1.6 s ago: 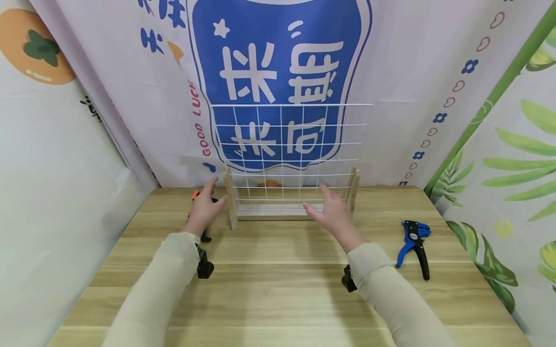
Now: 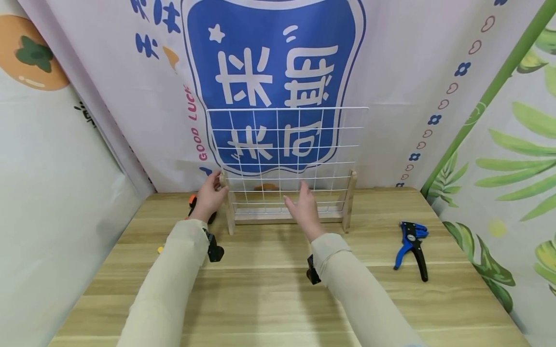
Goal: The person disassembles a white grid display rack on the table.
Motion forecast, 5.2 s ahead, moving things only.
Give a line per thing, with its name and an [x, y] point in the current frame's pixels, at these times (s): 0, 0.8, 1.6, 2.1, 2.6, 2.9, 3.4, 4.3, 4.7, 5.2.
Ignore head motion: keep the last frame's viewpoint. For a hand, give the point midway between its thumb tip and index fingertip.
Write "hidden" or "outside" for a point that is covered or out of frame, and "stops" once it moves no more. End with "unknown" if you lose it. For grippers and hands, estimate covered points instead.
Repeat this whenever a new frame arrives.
white wire grid panel: [288, 165] [287, 165] [289, 169] [291, 170] [292, 173] [292, 175] [292, 178] [292, 184] [293, 188] [293, 191]
wooden rack stand: [288, 216] [287, 216] [290, 220] [291, 223] [293, 226] [294, 228] [293, 231] [293, 238] [295, 242] [295, 246]
left hand: [216, 178] [219, 178] [220, 186] [220, 191] [221, 198] [221, 202] [221, 208] [219, 216] [219, 220] [219, 226]
right hand: [285, 188] [284, 188] [285, 191] [285, 193] [285, 195] [285, 196] [286, 198] [287, 205] [286, 209] [288, 212]

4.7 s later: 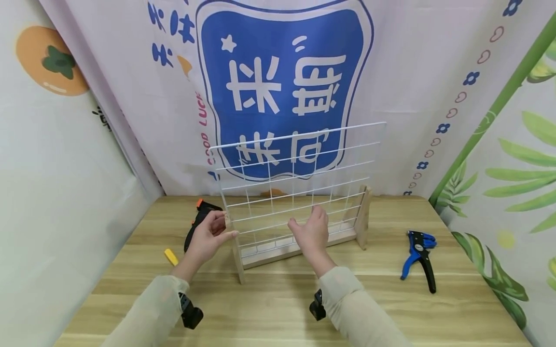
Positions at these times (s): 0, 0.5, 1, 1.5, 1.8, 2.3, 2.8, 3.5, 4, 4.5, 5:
left hand: [226, 223] [226, 229] [226, 232] stops

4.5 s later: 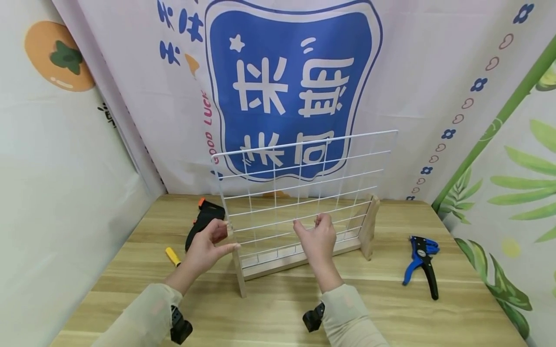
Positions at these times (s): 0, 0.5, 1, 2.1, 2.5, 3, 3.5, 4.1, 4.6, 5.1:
white wire grid panel: [305, 202] [305, 202] [302, 186] [303, 178] [302, 173] [303, 168] [302, 164] [302, 160] [299, 155] [296, 152]
right hand: [297, 221] [297, 221] [297, 210] [298, 202] [297, 197] [298, 194] [299, 191] [299, 188] [299, 184] [298, 182]

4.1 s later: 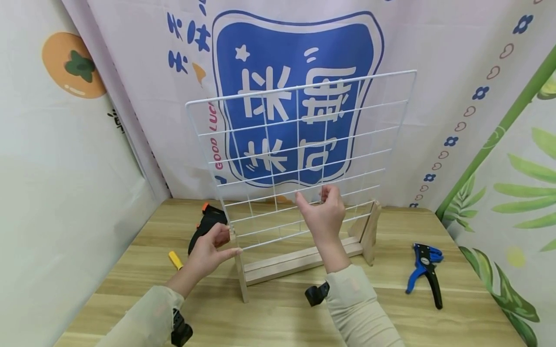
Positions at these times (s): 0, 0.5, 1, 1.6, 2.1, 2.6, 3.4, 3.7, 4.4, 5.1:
white wire grid panel: [304, 165] [301, 161] [299, 157] [292, 151] [301, 156] [309, 171] [328, 196] [337, 204] [343, 220] [340, 224]
wooden rack stand: [305, 260] [305, 259] [305, 260] [305, 260] [305, 260] [305, 260] [305, 259] [302, 259] [287, 257] [267, 254]
left hand: [231, 241] [231, 241] [231, 241] [231, 241] [231, 241] [231, 241] [231, 240] [229, 240] [212, 241] [188, 247]
right hand: [301, 192] [301, 188] [300, 186] [298, 181] [301, 187] [308, 198] [324, 219] [332, 225] [340, 239] [339, 242]

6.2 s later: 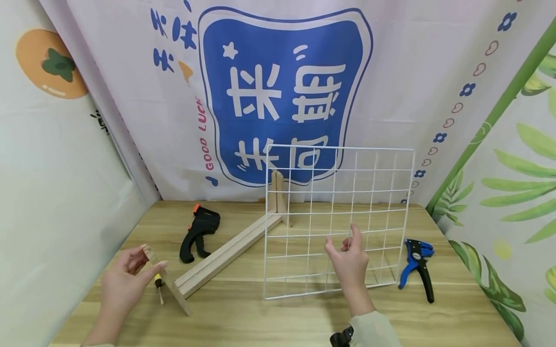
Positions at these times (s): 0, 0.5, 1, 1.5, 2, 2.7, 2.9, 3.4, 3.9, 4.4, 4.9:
white wire grid panel: [337, 224] [330, 224] [329, 227] [327, 231] [328, 234] [329, 239] [331, 242] [332, 245] stops
wooden rack stand: [235, 251] [230, 248] [225, 248] stops
right hand: [331, 231] [326, 229] [322, 231] [320, 236] [318, 241] [320, 247] [321, 249] [322, 251] [325, 252] [324, 251] [321, 248]

